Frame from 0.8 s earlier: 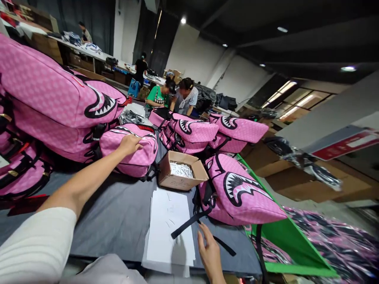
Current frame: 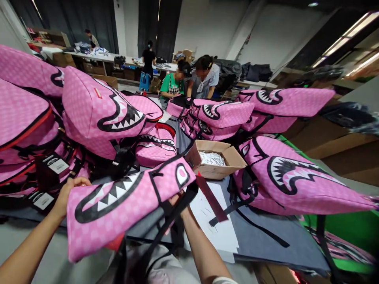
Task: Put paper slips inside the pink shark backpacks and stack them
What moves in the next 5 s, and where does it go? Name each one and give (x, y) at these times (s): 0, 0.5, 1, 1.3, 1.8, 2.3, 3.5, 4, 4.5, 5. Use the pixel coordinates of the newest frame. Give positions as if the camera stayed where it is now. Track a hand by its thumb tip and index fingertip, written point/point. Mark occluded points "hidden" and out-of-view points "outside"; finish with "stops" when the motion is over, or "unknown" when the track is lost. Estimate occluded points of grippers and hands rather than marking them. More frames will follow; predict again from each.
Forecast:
pink shark backpack: (127, 201) (135, 216) (145, 198) (141, 197) (150, 198) (151, 200) (156, 204) (157, 206) (144, 200) (141, 197)
left hand: (74, 176)/(90, 188) (102, 185)/(105, 185) (122, 196)/(121, 184) (163, 236)/(162, 212) (180, 216)/(168, 198) (169, 204)/(160, 201) (165, 202)/(155, 204) (173, 189)/(167, 196) (135, 184)/(134, 184) (135, 182)/(134, 182)

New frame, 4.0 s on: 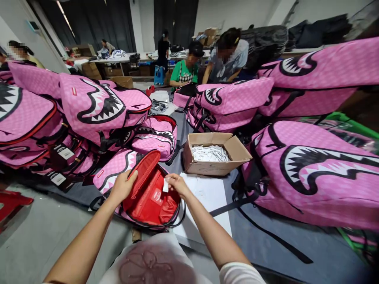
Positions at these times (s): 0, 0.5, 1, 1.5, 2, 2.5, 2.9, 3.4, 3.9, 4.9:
pink shark backpack: (136, 189) (124, 184) (128, 182) (127, 184) (123, 181) (120, 186) (122, 187) (131, 187) (134, 184) (136, 185)
thin white paper sheet: (208, 207) (208, 207) (208, 207) (208, 207) (208, 207) (208, 207) (208, 207) (208, 207) (208, 207) (199, 208)
left hand: (138, 172)/(137, 179) (109, 166)/(114, 168) (113, 165)/(116, 167) (113, 167)/(116, 170) (107, 166)/(114, 168) (100, 168)/(111, 170) (108, 169)/(114, 170) (113, 171)/(114, 172) (118, 172)/(117, 173) (120, 175)/(118, 173)
right hand: (165, 177)/(167, 177) (131, 175)/(130, 176) (194, 205)/(194, 201) (157, 178)/(156, 176) (147, 170)/(147, 169) (152, 166)/(151, 167) (185, 172)/(185, 171) (237, 206)/(241, 212) (225, 208)/(227, 211) (221, 207)/(221, 208)

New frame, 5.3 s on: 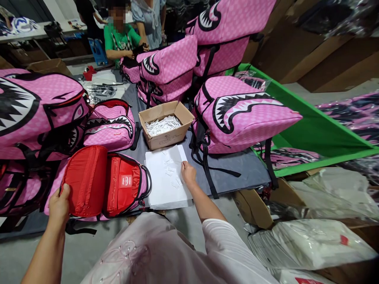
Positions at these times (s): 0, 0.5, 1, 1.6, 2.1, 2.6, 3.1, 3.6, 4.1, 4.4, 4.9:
pink shark backpack: (97, 185) (88, 189) (79, 192) (68, 189) (64, 187) (69, 184) stops
thin white paper sheet: (167, 176) (166, 176) (150, 177) (107, 181) (99, 187) (107, 189) (101, 194) (117, 189) (128, 175) (125, 180) (122, 183)
left hand: (72, 183)/(71, 184) (71, 185)/(74, 184) (66, 182)/(75, 181) (58, 182)/(73, 179) (54, 181)/(70, 180) (57, 180)/(71, 179) (55, 181)/(71, 179) (52, 183)/(70, 179) (52, 182)/(70, 178) (55, 182)/(71, 179) (57, 182)/(67, 184)
right hand: (183, 163)/(183, 164) (182, 157)/(181, 158) (166, 164)/(165, 161) (119, 182)/(119, 179) (106, 180)/(109, 174) (111, 188)/(115, 185) (106, 189)/(108, 190) (114, 183)/(121, 174) (120, 184)/(121, 170) (123, 180)/(121, 170) (118, 176)/(117, 167)

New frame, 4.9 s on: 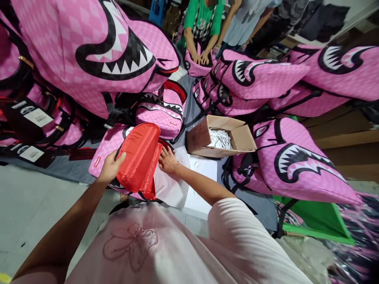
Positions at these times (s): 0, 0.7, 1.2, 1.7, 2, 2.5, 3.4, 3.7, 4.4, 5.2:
thin white paper sheet: (172, 177) (169, 182) (168, 183) (168, 179) (167, 177) (165, 178) (172, 183) (172, 185) (187, 176) (187, 176)
left hand: (128, 153)/(127, 155) (127, 157)/(127, 157) (127, 157)/(128, 156) (126, 157)/(128, 157) (127, 157)/(128, 157) (128, 156)/(128, 156) (132, 165)/(130, 155) (148, 168)/(149, 158) (173, 194)/(169, 187) (170, 182)/(170, 183)
right hand: (158, 164)/(157, 153) (162, 175)/(160, 163) (158, 177)/(158, 165) (159, 185)/(157, 167) (156, 183)/(156, 165) (148, 182)/(145, 167) (157, 172)/(157, 165) (160, 162)/(160, 152) (177, 180)/(179, 181) (183, 183)/(181, 181)

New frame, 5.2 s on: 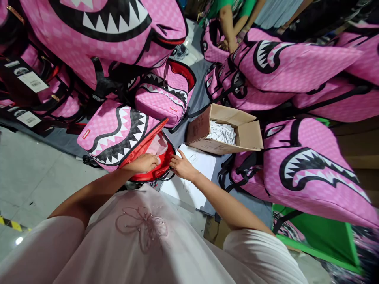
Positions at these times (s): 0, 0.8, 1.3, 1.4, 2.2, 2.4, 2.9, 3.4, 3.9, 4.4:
thin white paper sheet: (156, 147) (156, 147) (156, 147) (156, 147) (135, 159) (136, 159) (135, 153) (142, 150) (145, 159) (147, 165)
right hand: (171, 169)/(170, 168) (171, 168)/(169, 168) (159, 161)/(159, 148) (151, 157)/(157, 145) (154, 142)/(161, 140) (155, 141)/(161, 140) (150, 148)/(162, 149) (141, 154)/(149, 145) (144, 157)/(152, 139) (146, 156)/(151, 140)

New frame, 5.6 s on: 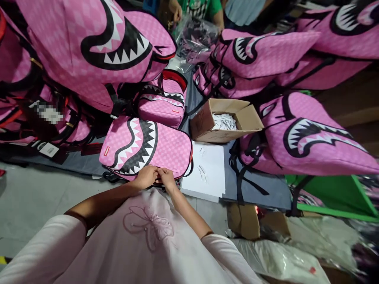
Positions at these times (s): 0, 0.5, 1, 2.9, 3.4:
pink shark backpack: (145, 148) (145, 149) (147, 147) (175, 150) (150, 158)
left hand: (155, 171)/(156, 173) (135, 156)/(136, 144) (138, 156)/(139, 145) unknown
right hand: (158, 167)/(157, 172) (175, 172)/(176, 173) (150, 181)/(148, 178) (192, 174)/(191, 175) (198, 160)/(192, 163)

